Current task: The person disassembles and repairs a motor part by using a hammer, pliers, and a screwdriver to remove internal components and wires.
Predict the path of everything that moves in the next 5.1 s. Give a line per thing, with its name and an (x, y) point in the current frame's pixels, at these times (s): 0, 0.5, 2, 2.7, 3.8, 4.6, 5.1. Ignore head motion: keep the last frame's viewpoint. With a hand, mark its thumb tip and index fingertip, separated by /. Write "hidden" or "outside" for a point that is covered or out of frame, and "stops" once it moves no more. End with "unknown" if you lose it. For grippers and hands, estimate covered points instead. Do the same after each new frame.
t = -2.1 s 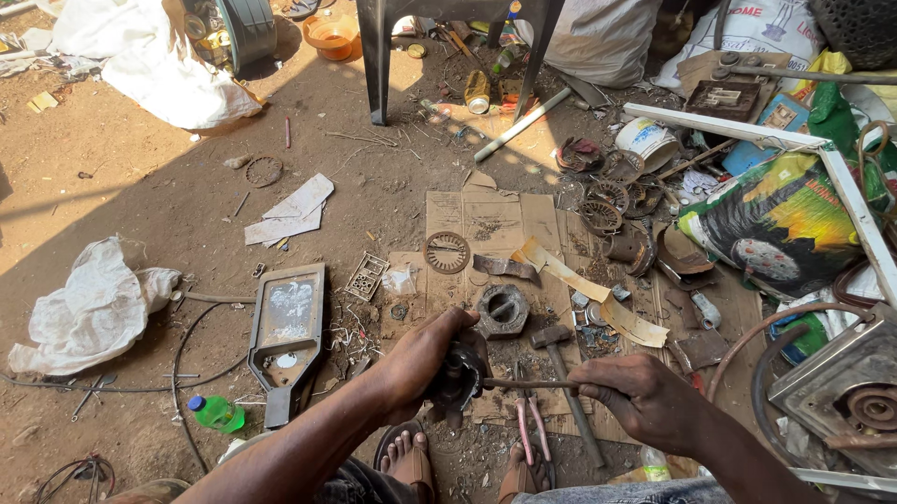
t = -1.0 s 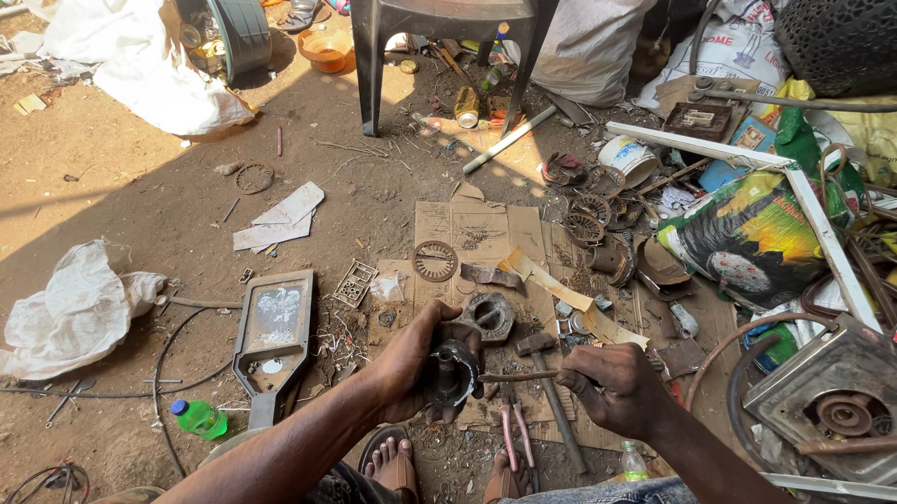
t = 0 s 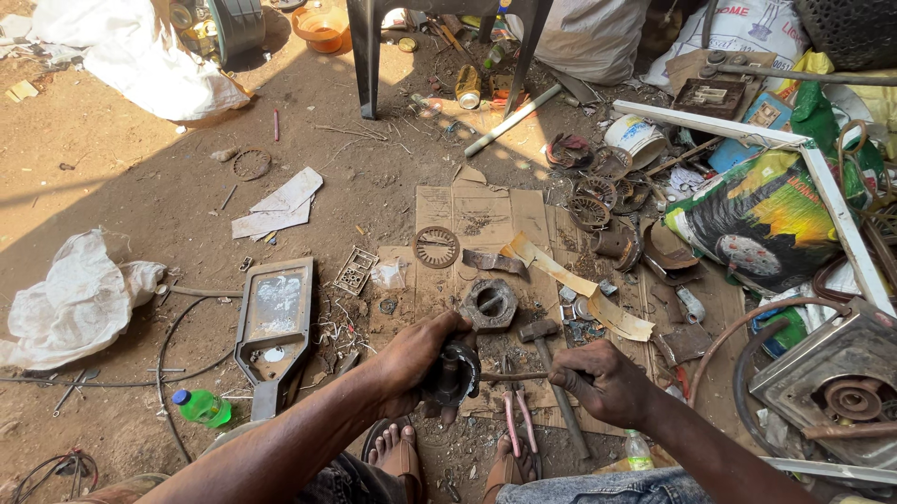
dark round metal motor part: (450, 377) (437, 351) (443, 340) (464, 342) (462, 324) (462, 329) (460, 333)
pink-handled pliers: (517, 413) (517, 413) (517, 413) (517, 413) (580, 307) (548, 338) (548, 379)
long thin metal screwdriver: (572, 374) (568, 368) (556, 337) (593, 392) (590, 348) stops
left hand: (457, 322)/(464, 353) (422, 263)/(434, 316) (437, 276)/(461, 321) (481, 355)/(481, 327) (474, 346)/(491, 310) (480, 344)/(475, 305) (478, 339)/(486, 321)
right hand: (549, 376)/(561, 386) (544, 368)/(554, 363) (554, 344)/(565, 359) (583, 388)/(583, 378) (623, 334)/(612, 298) (570, 371)/(569, 339) (552, 403)/(575, 399)

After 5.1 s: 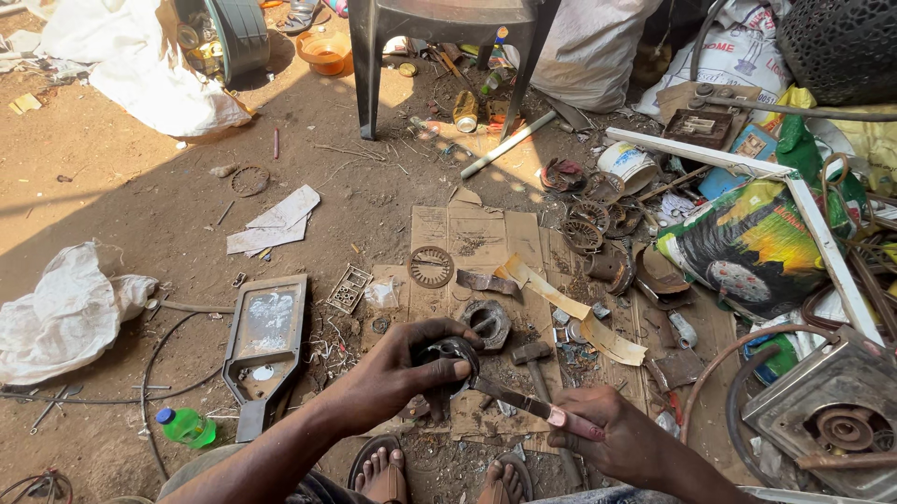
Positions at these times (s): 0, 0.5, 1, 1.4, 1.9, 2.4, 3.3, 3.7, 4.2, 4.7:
dark round metal motor part: (447, 364) (429, 381) (436, 372) (438, 381) (443, 372) (430, 419) (437, 378) (444, 387) (445, 441) (444, 361)
pink-handled pliers: (540, 409) (542, 414) (530, 394) (534, 385) (529, 383) (519, 437) (527, 400) (525, 416) (537, 494) (545, 392)
left hand: (465, 371)/(475, 350) (435, 407)/(454, 373) (448, 400)/(448, 369) (448, 400)/(447, 362) (446, 388)/(448, 352) (428, 427)/(439, 414) (453, 402)/(453, 376) (458, 408)/(458, 377) (443, 459)/(464, 424) (479, 387)/(465, 367)
right hand: (543, 434)/(567, 430) (558, 436)/(558, 429) (560, 415)/(548, 377) (583, 413)/(566, 368) (572, 413)/(565, 377) (576, 442)/(571, 428) (584, 417)/(576, 395) (582, 429)/(579, 412) (608, 472)/(606, 458) (603, 402)/(584, 393)

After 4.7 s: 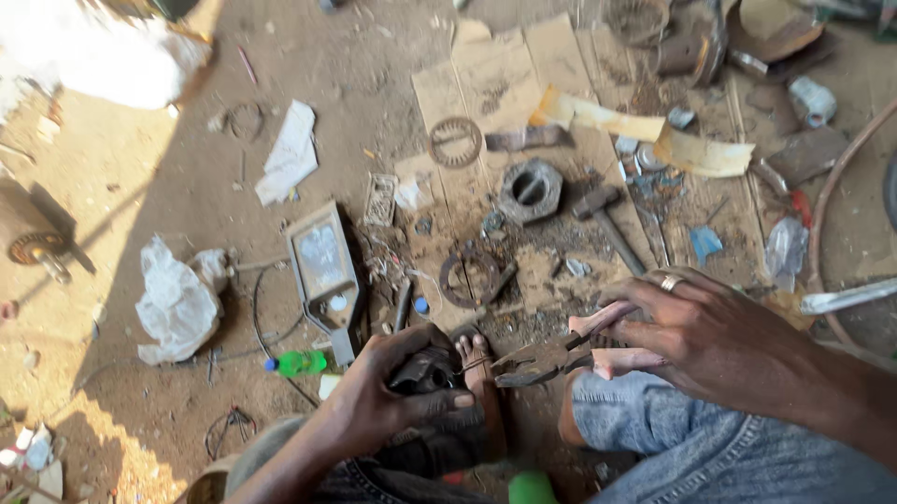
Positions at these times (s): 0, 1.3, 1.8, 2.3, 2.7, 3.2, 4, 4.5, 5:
dark round metal motor part: (425, 374) (421, 373) (415, 350) (414, 259) (407, 273) (379, 388) (402, 418) (395, 396) (358, 345)
pink-handled pliers: (572, 353) (525, 349) (517, 322) (509, 238) (504, 255) (520, 332) (523, 355) (514, 353) (762, 185)
left hand: (468, 402)/(456, 370) (472, 421)/(446, 332) (453, 364)/(442, 329) (426, 241)/(437, 249) (441, 277)/(422, 259) (424, 432)/(404, 366) (436, 471)/(428, 396) (440, 438)/(425, 380) (384, 328)/(384, 324)
right hand: (646, 358)/(620, 351) (538, 394)/(547, 376) (533, 373)/(526, 348) (537, 266)/(540, 243) (534, 300)/(529, 270) (549, 367)/(536, 346) (544, 386)/(533, 356) (529, 395)/(515, 353) (713, 241)/(732, 232)

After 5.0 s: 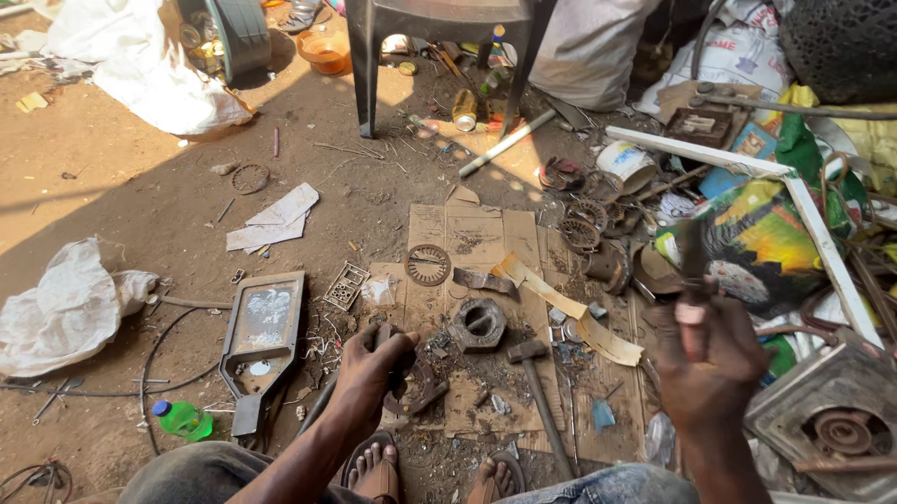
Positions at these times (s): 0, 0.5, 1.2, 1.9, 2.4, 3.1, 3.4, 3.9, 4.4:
dark round metal motor part: (388, 353) (425, 350) (422, 358) (447, 352) (452, 367) (449, 375) (453, 377) (452, 370) (451, 369)
pink-handled pliers: (692, 287) (551, 333) (535, 365) (563, 352) (555, 370) (547, 381) (541, 395) (538, 379) (546, 371)
left hand: (419, 341)/(411, 344) (412, 325)/(463, 320) (395, 326)/(449, 324) (464, 363)/(458, 315) (475, 384)/(467, 324) (461, 387)/(468, 350) (451, 378)/(472, 353) (460, 380)/(471, 329) (467, 382)/(463, 320)
right hand: (665, 316)/(675, 314) (576, 372)/(575, 351) (559, 403)/(546, 366) (574, 392)/(573, 353) (567, 415)/(570, 359) (572, 411)/(585, 393) (554, 423)/(563, 416) (554, 414)/(548, 391) (569, 406)/(567, 375)

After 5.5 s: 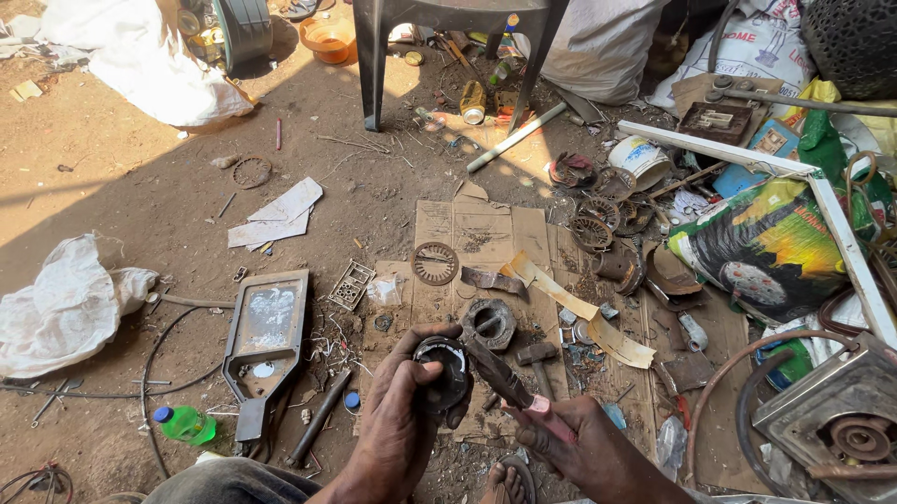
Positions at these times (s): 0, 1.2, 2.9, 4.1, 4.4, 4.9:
dark round metal motor part: (442, 374) (398, 334) (256, 366) outside outside outside
pink-handled pliers: (520, 393) (544, 330) (586, 426) stops
left hand: (436, 367)/(453, 334) (386, 331)/(400, 295) (247, 351)/(254, 334) outside outside outside/(523, 464)
right hand: (517, 428)/(514, 433) (586, 366)/(590, 329) (443, 431)/(428, 428) outside outside outside

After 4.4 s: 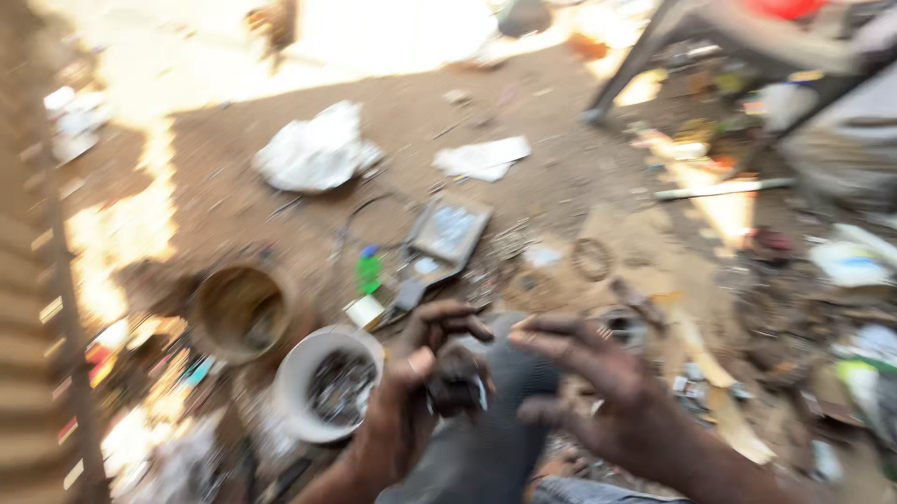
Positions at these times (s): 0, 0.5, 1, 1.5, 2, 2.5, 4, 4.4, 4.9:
dark round metal motor part: (457, 382) (715, 419) (723, 420) (721, 431) (721, 421) (724, 423) (699, 398) (693, 381) (659, 374)
pink-handled pliers: (761, 386) (761, 386) (761, 386) (761, 386) (761, 386) (761, 386) (793, 416) (789, 430) (735, 424)
left hand: (426, 357)/(464, 312) (717, 441)/(724, 362) (740, 452)/(719, 371) (739, 469)/(719, 408) (723, 419)/(714, 406) (717, 411)/(714, 404) (720, 403)/(707, 381) (736, 422)/(712, 364) (682, 423)/(663, 328)
right hand: (526, 417)/(519, 341) (729, 460)/(729, 400) (760, 448)/(761, 417) (751, 443)/(766, 421) (758, 432)/(762, 416) (762, 430)/(768, 411) (803, 451)/(801, 438) (793, 472)/(827, 421) (767, 473)/(777, 430)

